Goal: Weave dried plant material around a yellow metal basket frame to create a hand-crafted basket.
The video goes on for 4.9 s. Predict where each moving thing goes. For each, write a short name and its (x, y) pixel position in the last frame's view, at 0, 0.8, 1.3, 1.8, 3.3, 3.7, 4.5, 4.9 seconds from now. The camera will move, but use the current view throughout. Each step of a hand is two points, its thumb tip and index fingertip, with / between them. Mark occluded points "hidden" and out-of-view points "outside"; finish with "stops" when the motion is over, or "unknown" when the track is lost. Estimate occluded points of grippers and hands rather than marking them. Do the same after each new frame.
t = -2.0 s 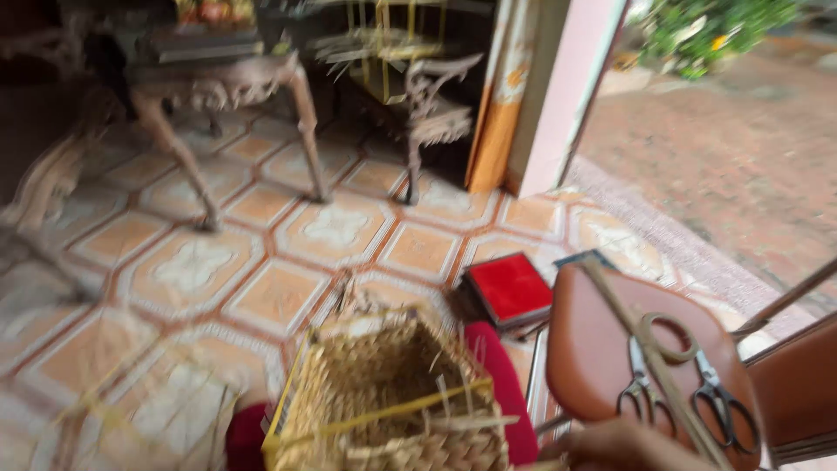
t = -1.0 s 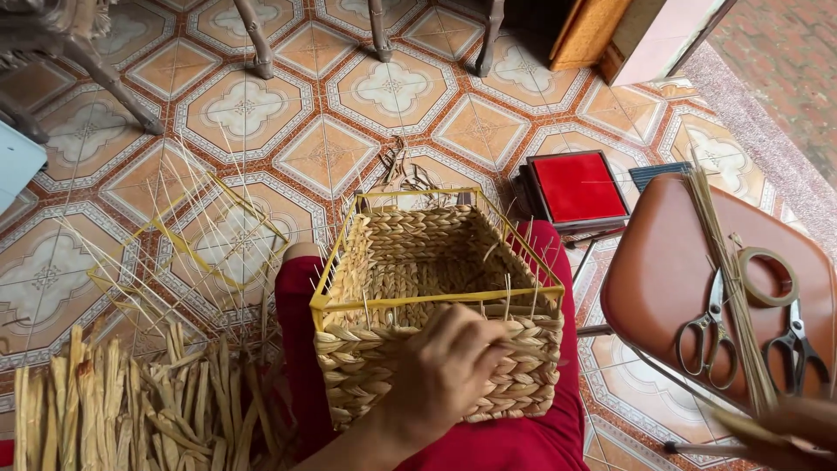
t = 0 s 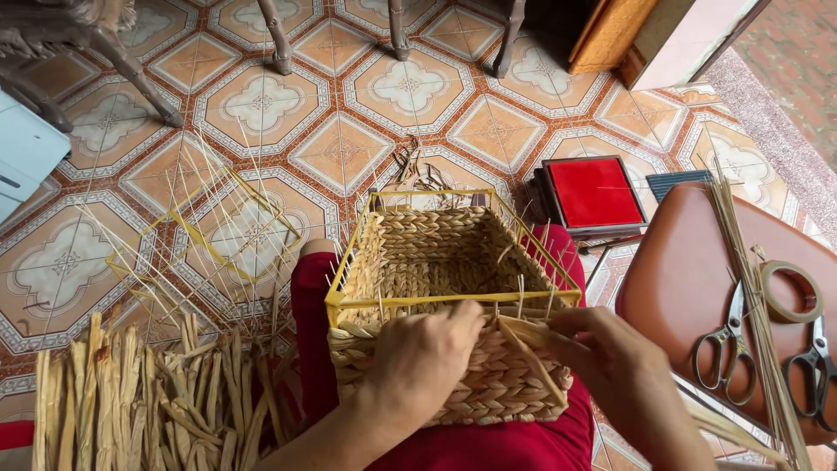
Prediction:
dried plant strand: (615, 369) (510, 326) (498, 326) (567, 339) (569, 334) (657, 363) (598, 333) (571, 332)
left hand: (474, 319)/(468, 314) (400, 336)/(388, 332) (358, 346)/(349, 342) (526, 409)/(526, 375) (530, 319)/(534, 307) (551, 346)/(544, 332) (556, 331)/(562, 320) (525, 328)/(527, 312)
right hand: (557, 349)/(557, 327) (530, 339)/(543, 328) (525, 336)/(539, 324) (538, 377)/(537, 344) (570, 373)/(586, 358) (606, 376)/(602, 356) (594, 352)/(606, 313) (608, 344)/(607, 332)

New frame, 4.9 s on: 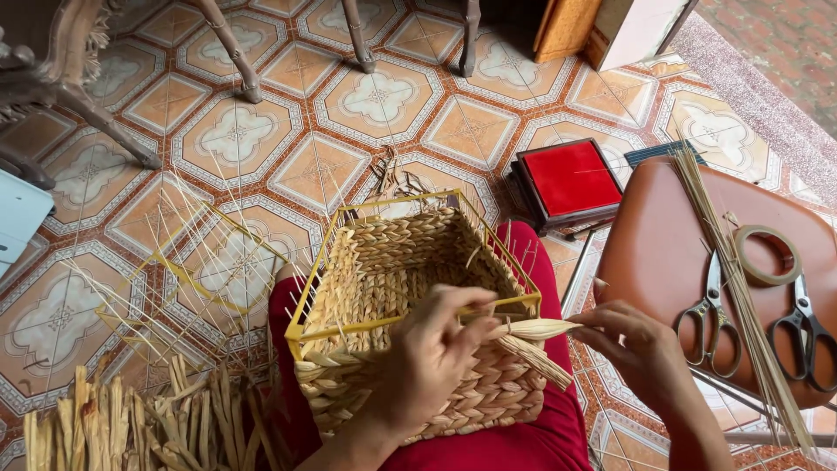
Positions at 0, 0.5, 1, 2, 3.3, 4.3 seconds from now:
dried plant strand: (543, 328) (543, 316) (543, 316) (549, 321) (538, 328) (525, 325)
left hand: (490, 331)/(491, 315) (504, 319)/(495, 305) (528, 348)/(517, 334) (515, 333)/(505, 323) (521, 326)/(520, 306) (460, 308)/(446, 260)
right hand: (585, 335)/(584, 323) (576, 385)/(598, 356) (552, 315)/(558, 303) (543, 333)/(541, 301) (539, 305)/(532, 284) (554, 307)/(549, 304)

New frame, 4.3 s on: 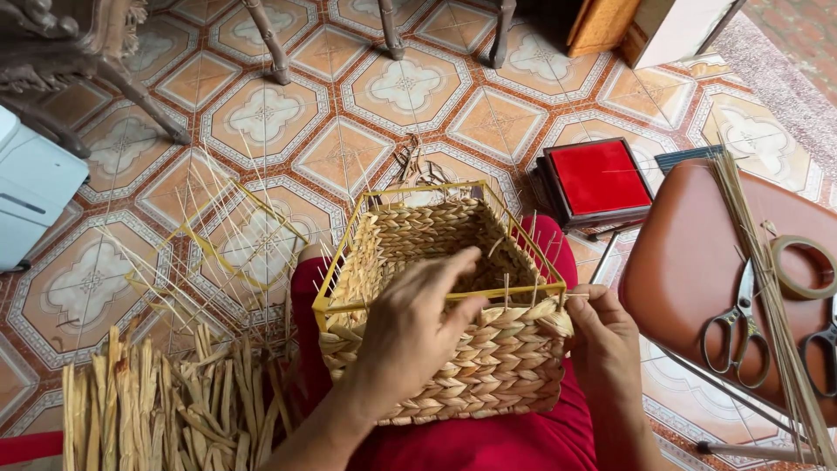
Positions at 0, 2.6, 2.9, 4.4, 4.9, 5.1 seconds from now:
dried plant strand: (552, 314) (543, 307) (567, 319) (564, 333) hidden hidden
dried plant strand: hidden (689, 299) hidden (715, 279) (734, 278) (723, 286)
dried plant strand: hidden hidden hidden hidden (736, 246) (598, 254)
left hand: (488, 294)/(476, 245) (467, 383)/(468, 349) (538, 324)/(536, 297) (545, 309)/(540, 326) (574, 313)/(547, 317) (554, 303)/(534, 319)
right hand: (577, 301)/(573, 298) (733, 465)/(718, 424) (768, 412)/(747, 369) (564, 367)/(557, 344) (568, 280)/(565, 272) (566, 284)/(562, 269)

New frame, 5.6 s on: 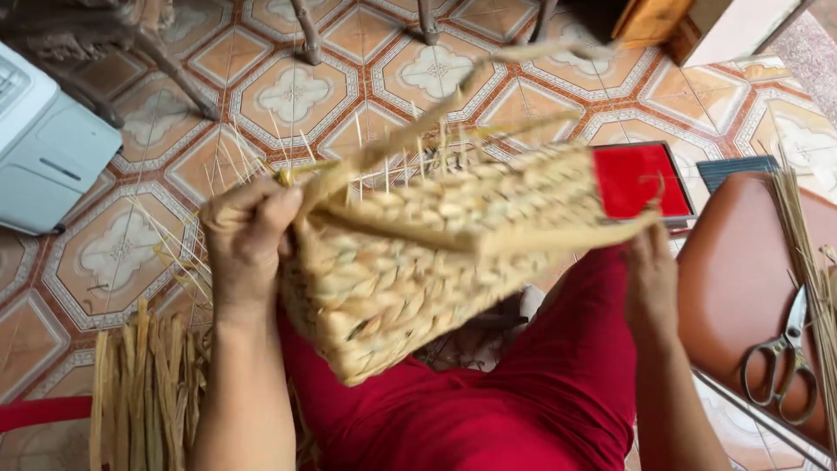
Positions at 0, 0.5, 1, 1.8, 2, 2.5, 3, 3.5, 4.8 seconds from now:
woven basket with yellow metal frame: (438, 249) (471, 272) (449, 272) (439, 275) (435, 278) (439, 274) (442, 273) (434, 275) (453, 265)
dried plant strand: (497, 241) (425, 361) (410, 353) (374, 359) (391, 356) (386, 348) (476, 254) (468, 261) (509, 307)
dried plant strand: (438, 111) (415, 246) (442, 259) (372, 136) (389, 234) (390, 268) (402, 269) (352, 267) (404, 216)
left hand: (288, 192)/(299, 214) (322, 263)/(317, 257) (326, 260)/(333, 257) (316, 256)/(315, 249) (337, 249)/(348, 251) (329, 247)/(339, 249) (359, 260)/(362, 254) (344, 255)/(351, 252) (373, 250)/(369, 247)
right hand: (627, 246)/(624, 213) (585, 298)/(594, 275) (500, 310)/(500, 282) (350, 272)/(346, 266) (331, 288)/(319, 276) (419, 276)/(425, 266) (421, 248)/(412, 234) (345, 281)/(343, 274) (413, 249)/(399, 227)

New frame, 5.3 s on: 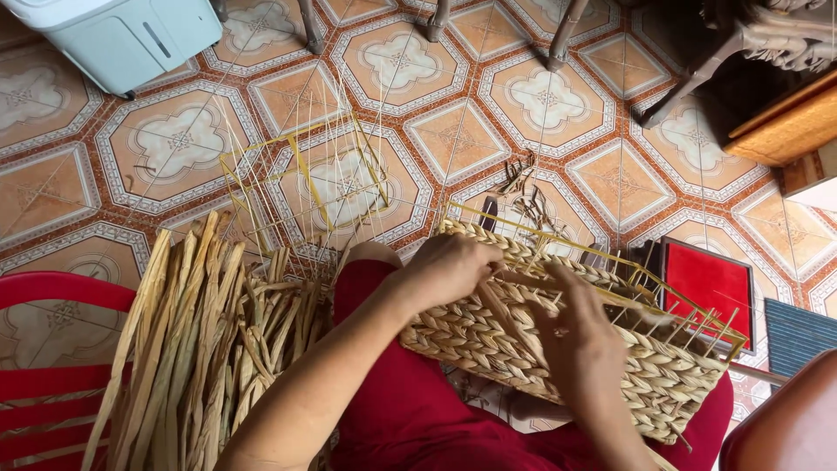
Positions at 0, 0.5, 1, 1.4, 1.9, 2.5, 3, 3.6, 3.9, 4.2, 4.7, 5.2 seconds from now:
dried plant strand: (517, 334) (527, 332) (650, 251) (556, 243) (563, 261) (554, 277) (568, 327) (574, 334) (655, 391) (648, 373) (562, 329) (581, 311)
dried plant strand: (549, 285) (534, 288) (514, 291) (499, 293) (519, 359) (518, 363) (522, 346) (577, 305) (513, 287) (485, 255) (559, 295) (543, 313)
left hand: (486, 266)/(486, 273) (483, 256)/(475, 253) (515, 282)/(507, 274) (489, 264)/(499, 258) (506, 268)/(506, 271) (498, 274)/(505, 268) (485, 258)/(486, 248) (521, 299)/(516, 293) (503, 273)/(504, 273) (502, 267)/(504, 265) (523, 283)/(540, 264) (522, 277)/(522, 258)
right hand: (528, 304)/(545, 272) (565, 321)/(578, 300) (556, 304)/(543, 296) (511, 297)/(518, 276) (561, 295)/(568, 260) (564, 286)/(567, 270) (603, 356)/(596, 341) (593, 321)/(578, 300) (530, 299)/(532, 263) (523, 281)/(533, 255) (574, 333)/(600, 293) (565, 354)/(576, 334)

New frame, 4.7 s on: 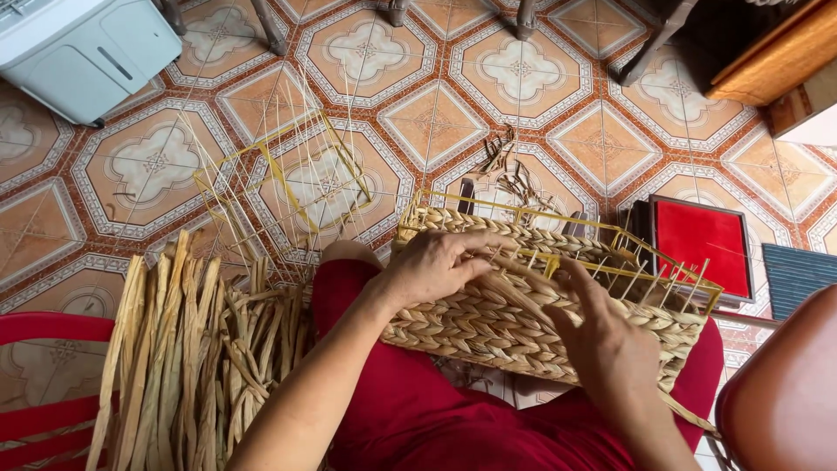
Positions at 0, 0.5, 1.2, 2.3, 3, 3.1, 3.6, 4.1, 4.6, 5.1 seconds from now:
dried plant strand: (536, 309) (549, 289) (619, 236) (598, 338) (544, 309) (544, 309) (546, 302) (542, 260) (542, 227) (541, 207)
dried plant strand: (530, 275) (513, 295) (530, 335) (661, 358) (550, 281) (555, 291) (556, 293) (556, 327) hidden hidden
left hand: (493, 267)/(508, 246) (488, 261)/(487, 243) (488, 266)/(489, 262) (522, 292)/(519, 274) (521, 271)/(533, 268) (529, 271)/(530, 269) (528, 289)/(532, 248) (535, 317)/(525, 309) (534, 309)/(526, 293) (543, 289)/(535, 278)
right hand: (552, 311)/(573, 267) (545, 333)/(555, 312) (517, 278)/(515, 277) (563, 307)/(551, 294) (560, 292)/(581, 268) (567, 296)/(584, 284) (563, 326)/(566, 312) (557, 279)/(551, 264) (538, 288)/(536, 260) (568, 234)/(555, 223)

